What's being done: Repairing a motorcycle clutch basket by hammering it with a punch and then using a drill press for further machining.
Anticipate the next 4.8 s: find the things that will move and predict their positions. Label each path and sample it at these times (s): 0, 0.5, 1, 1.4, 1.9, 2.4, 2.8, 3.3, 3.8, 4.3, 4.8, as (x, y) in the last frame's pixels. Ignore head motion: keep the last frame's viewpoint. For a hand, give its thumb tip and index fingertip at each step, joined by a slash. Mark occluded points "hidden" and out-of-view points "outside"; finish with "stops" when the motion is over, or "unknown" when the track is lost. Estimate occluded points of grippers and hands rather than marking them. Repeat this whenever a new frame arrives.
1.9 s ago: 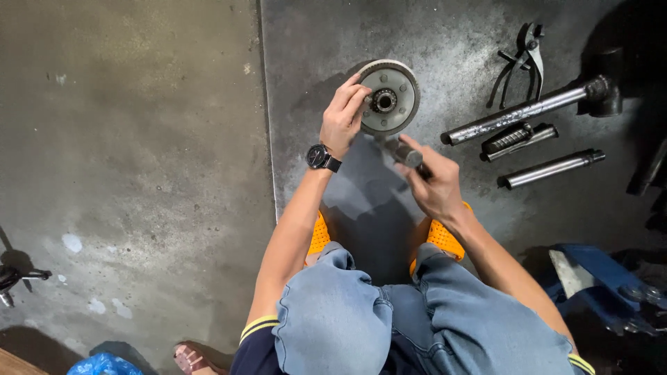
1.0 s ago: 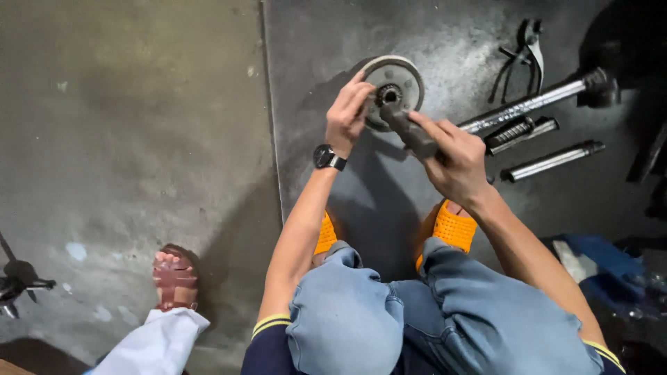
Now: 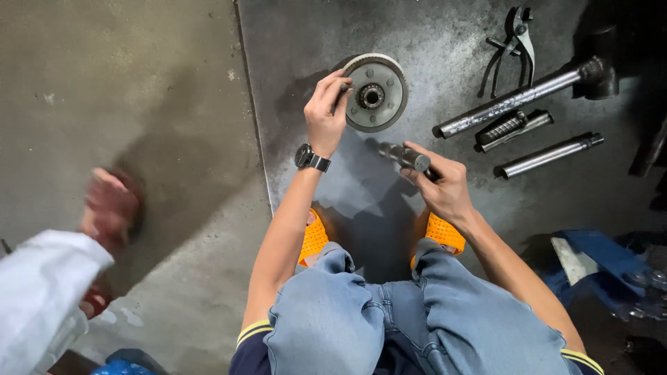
small steel hammer: (409, 159) (401, 137) (453, 116) (421, 107) (431, 169) (406, 187) (403, 189) (408, 154) (359, 95) (407, 156) (399, 170)
small metal punch: (343, 89) (352, 93) (302, 85) (324, 124) (324, 87) (328, 85) (328, 84) (343, 86) (336, 89) (328, 92) (333, 87)
left hand: (345, 88)/(350, 81) (343, 92)/(354, 85) (316, 80)/(321, 76) (332, 119)/(333, 113) (331, 86)/(334, 80) (336, 81)/(340, 75) (336, 83)/(340, 75) (339, 88)/(347, 83) (340, 92)/(348, 83) (336, 88)/(337, 78) (338, 87)/(339, 76)
right hand: (404, 169)/(407, 145) (393, 151)/(407, 110) (411, 126)/(429, 93) (400, 116)/(406, 116) (412, 177)/(412, 171) (397, 204)/(404, 198) (401, 204)/(399, 200) (400, 169)/(407, 144) (366, 110)/(371, 83) (398, 164)/(404, 173) (394, 178)/(397, 179)

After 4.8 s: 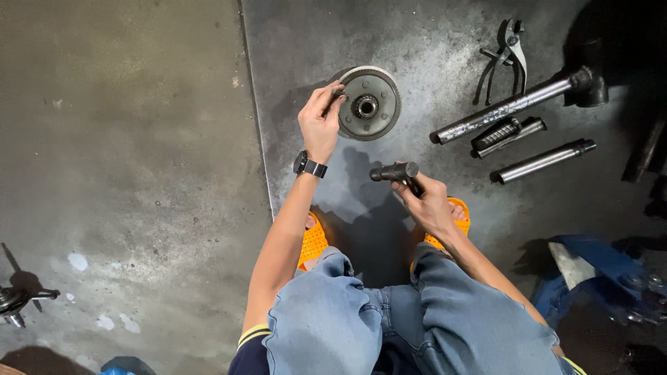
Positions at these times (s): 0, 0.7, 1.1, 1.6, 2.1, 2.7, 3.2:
small steel hammer: (399, 174) (392, 137) (372, 110) (395, 150) (531, 224) (586, 160) (586, 160)
small metal punch: (336, 95) (352, 100) (341, 131) (328, 167) (316, 202) (391, 179) hidden
left hand: (340, 94)/(341, 84) (348, 101)/(353, 91) (351, 101)/(353, 93) (333, 108)/(336, 98) (326, 196)/(329, 190) (395, 185)/(398, 181) (421, 178)/(425, 164)
right hand: (395, 183)/(397, 183) (387, 149)/(387, 133) (375, 131)/(379, 97) (396, 163)/(395, 130) (516, 223)/(548, 206) (537, 177)/(564, 166) (580, 171)/(569, 171)

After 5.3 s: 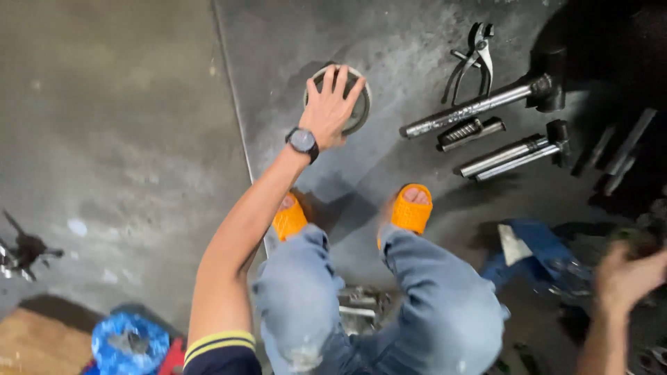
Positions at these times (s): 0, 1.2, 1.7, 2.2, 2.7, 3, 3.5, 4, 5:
round metal clutch basket: (339, 101) hidden hidden hidden outside outside outside outside outside

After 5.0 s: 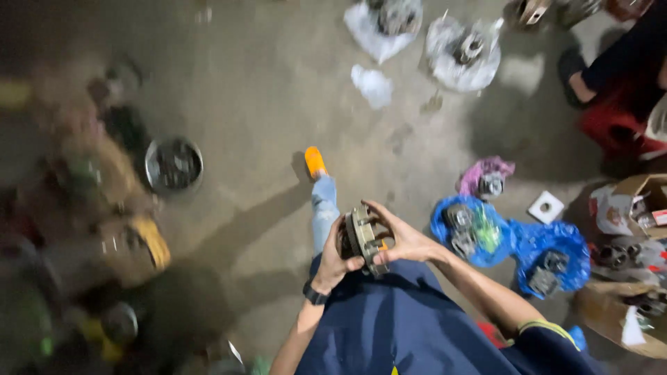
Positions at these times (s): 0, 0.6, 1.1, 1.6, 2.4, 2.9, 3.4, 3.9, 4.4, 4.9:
round metal clutch basket: (364, 242) outside outside outside outside outside outside outside outside outside
left hand: (372, 268)/(353, 213) outside outside outside outside outside outside outside outside outside
right hand: (372, 266)/(365, 202) outside outside outside outside outside outside outside outside outside

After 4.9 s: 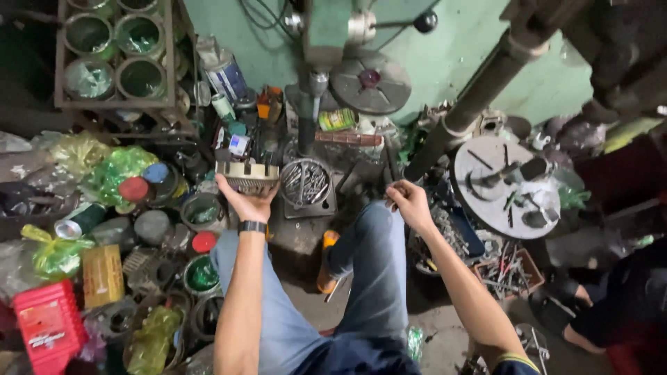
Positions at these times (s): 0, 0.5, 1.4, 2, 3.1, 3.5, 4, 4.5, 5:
round metal clutch basket: (248, 172) (257, 162) (246, 169) (243, 178) (302, 153) (294, 137) (308, 146) stops
small dark red can: (369, 79) (409, 110) (468, 155) (470, 157) (470, 157) (470, 157) hidden hidden hidden
dark round slotted drill press table: (370, 83) (370, 83) (370, 83) (372, 94) (325, 138) stops
left hand: (213, 167)/(241, 172) (217, 151)/(253, 160) (216, 165)/(242, 162) (206, 170)/(237, 172) (318, 174)/(301, 130) (308, 153)/(292, 113) (285, 196)/(273, 184) (253, 192)/(233, 174) (262, 188)/(243, 173)
right hand: (388, 187)/(387, 187) (402, 85)/(401, 99) (480, 160)/(492, 150) (398, 118)/(395, 127) (302, 264)/(302, 263) (308, 266)/(305, 267) (318, 263)/(324, 268) (328, 197)/(326, 194) (334, 201)/(338, 200)

